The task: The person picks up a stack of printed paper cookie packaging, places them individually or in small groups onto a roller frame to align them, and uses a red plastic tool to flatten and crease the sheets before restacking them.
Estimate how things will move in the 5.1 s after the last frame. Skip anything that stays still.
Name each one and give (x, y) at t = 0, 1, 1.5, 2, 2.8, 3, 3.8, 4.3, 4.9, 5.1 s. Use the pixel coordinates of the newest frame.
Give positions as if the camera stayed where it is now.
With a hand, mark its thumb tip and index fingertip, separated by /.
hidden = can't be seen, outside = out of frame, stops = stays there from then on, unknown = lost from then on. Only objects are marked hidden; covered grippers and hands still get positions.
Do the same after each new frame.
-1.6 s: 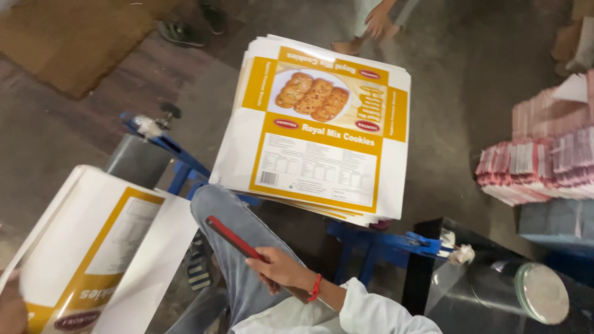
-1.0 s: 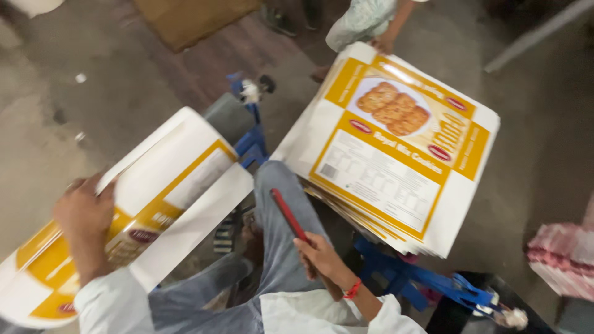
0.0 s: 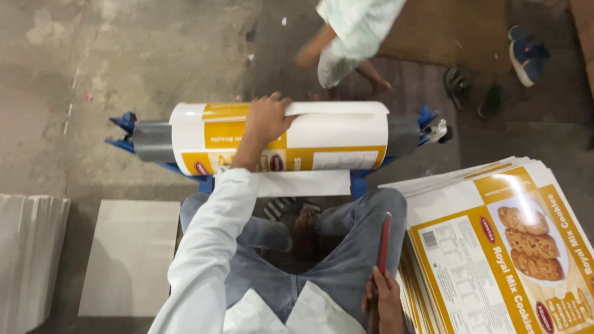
red blade tool with brown handle: (381, 264) (262, 218) (286, 210) (361, 164) (346, 177) (373, 157) (316, 183) (351, 170) (332, 187) (374, 163)
bunch of printed cookie box sheets: (283, 119) (283, 116) (281, 115) (279, 122) (281, 114) (267, 107) (277, 119) stops
left hand: (298, 115)/(287, 106) (300, 152)/(297, 117) (289, 120)/(284, 102) (289, 139)/(285, 107) (283, 126)/(283, 99) (264, 101)/(270, 86) (279, 142)/(280, 109) (275, 120)/(275, 95) (275, 138)/(277, 106) (276, 121)/(277, 96)
right hand: (374, 267)/(370, 278) (258, 191)/(257, 182) (281, 210)/(282, 216) (357, 158)/(353, 163) (343, 167)/(340, 174) (369, 149)/(365, 156) (311, 169)/(303, 174) (348, 153)/(344, 159) (329, 171)/(324, 178) (372, 154)/(365, 159)

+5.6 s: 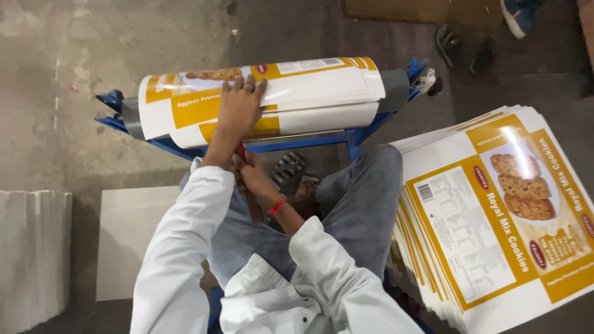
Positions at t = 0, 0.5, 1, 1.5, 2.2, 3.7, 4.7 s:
red blade tool with brown handle: (247, 176) (359, 123) (255, 171) (350, 124) (294, 153) (331, 136) (358, 125)
bunch of printed cookie box sheets: (260, 91) (253, 86) (259, 92) (245, 84) (253, 87) stops
roll of printed sheets on grey roller: (267, 118) (258, 112) (268, 120) (255, 111) (267, 114) stops
left hand: (260, 105)/(263, 78) (256, 96)/(251, 68) (258, 98)/(262, 78) (246, 82)/(240, 67) (258, 108)/(249, 76) (247, 90)/(250, 77) (248, 97)/(253, 86)
right hand: (244, 154)/(242, 157) (355, 115)/(350, 120) (252, 150)/(252, 158) (346, 114)/(342, 121) (289, 138)/(285, 146) (326, 130)/(321, 131) (357, 119)/(348, 126)

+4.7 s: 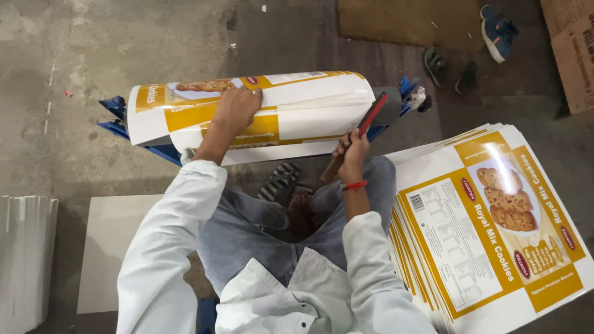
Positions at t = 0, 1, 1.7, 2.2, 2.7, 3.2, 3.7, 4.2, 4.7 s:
red blade tool with brown handle: (355, 136) (314, 149) (312, 155) (173, 180) (298, 281) (308, 268) stops
bunch of printed cookie box sheets: (252, 100) (255, 101) (262, 101) (265, 103) (261, 104) (264, 108) (265, 102) (263, 118) (284, 163)
roll of printed sheets on grey roller: (267, 125) (267, 128) (272, 129) (269, 137) (264, 137) (338, 111) stops
left hand: (250, 108)/(255, 97) (255, 100)/(256, 98) (259, 104)/(264, 91) (261, 107)/(262, 104) (260, 107)/(262, 94) (264, 120)/(269, 102) (263, 126)/(269, 108) (266, 153)/(272, 133) (156, 165)/(147, 159)
right hand: (355, 130)/(346, 136) (309, 144)/(303, 154) (320, 139)/(313, 148) (220, 188)/(217, 197) (317, 285)/(308, 272) (384, 128)/(354, 126) (404, 125)/(371, 119) (359, 115)/(359, 108) (372, 230)/(378, 204)

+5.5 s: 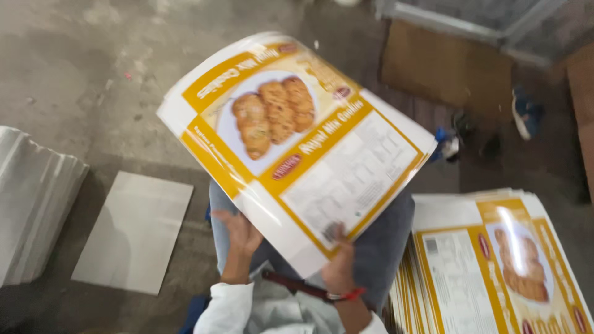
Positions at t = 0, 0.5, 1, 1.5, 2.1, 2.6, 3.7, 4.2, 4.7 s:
bunch of printed cookie box sheets: (297, 148) (290, 190) (280, 196) (279, 142) (327, 154) (329, 141) (345, 150) (335, 158) (342, 206)
left hand: (221, 200)/(249, 181) (197, 228)/(208, 222) (186, 218)/(204, 223) (163, 204)/(163, 188) (326, 184)/(328, 171) (325, 211)/(323, 205) (275, 88)/(259, 76) (199, 141)/(204, 138) (221, 195)/(219, 177)
right hand: (341, 236)/(337, 227) (363, 238)/(358, 237) (361, 171)/(345, 174) (380, 124)/(387, 106) (326, 195)/(304, 166) (317, 106)/(322, 63) (376, 211)/(375, 208) (441, 228)/(444, 220) (447, 269)/(459, 264)

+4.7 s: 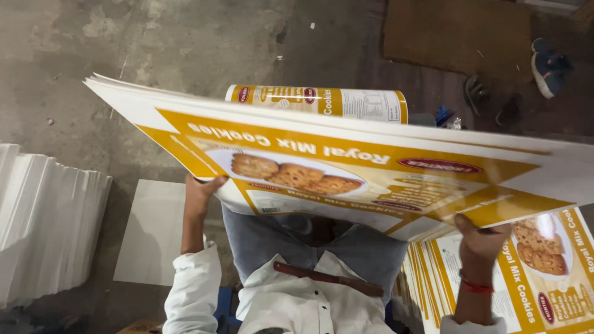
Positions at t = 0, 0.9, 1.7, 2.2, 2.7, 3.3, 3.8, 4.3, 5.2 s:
red blade tool with brown handle: (329, 278) (329, 278) (329, 278) (329, 278) (319, 284) (337, 281) (421, 163) (349, 158) (386, 154)
bunch of printed cookie box sheets: (339, 172) (338, 151) outside (559, 238) (543, 234) stops
roll of printed sheets on grey roller: (316, 104) (316, 104) (316, 104) (316, 104) (308, 120) (320, 115) (314, 113) (317, 112) (312, 112)
left hand: (226, 180)/(222, 165) (263, 185)/(250, 176) (517, 171)/(503, 152) (482, 194)/(478, 160) (311, 89)/(306, 80) (312, 118)/(304, 111) (317, 87)/(313, 82) (334, 111)/(313, 79) (325, 95)/(317, 84)
right hand: (451, 217)/(462, 210) (412, 230)/(427, 220) outside (532, 327)/outside (366, 276)/(368, 263) (373, 269)/(365, 251) (420, 156)/(408, 162) (366, 134)/(350, 147) (399, 136)/(384, 145)

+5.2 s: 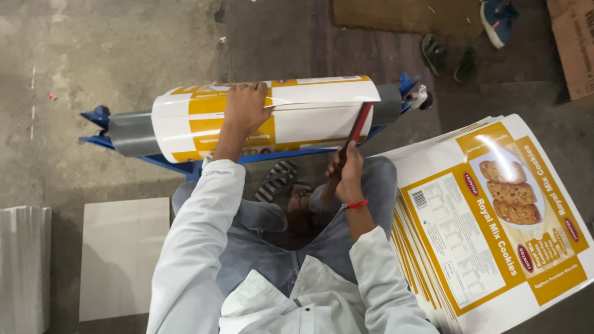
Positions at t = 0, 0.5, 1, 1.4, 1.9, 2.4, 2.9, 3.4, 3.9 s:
red blade tool with brown handle: (347, 153) (221, 188) (348, 174) (269, 172) (325, 167) (289, 166) (321, 168) (276, 171) (325, 159)
left hand: (272, 106)/(262, 93) (289, 127)/(268, 95) (273, 121)/(267, 93) (267, 122)/(266, 103) (273, 121)/(267, 101) (265, 115)/(266, 105) (278, 126)/(267, 101) (267, 113)/(265, 104) (265, 116)/(262, 96)
right hand: (355, 145)/(341, 154) (232, 188)/(228, 188) (349, 167)/(340, 180) (275, 161)/(267, 166) (330, 151)/(323, 164) (291, 156)/(285, 164) (324, 153)/(318, 165) (276, 160)/(273, 162) (331, 148)/(327, 158)

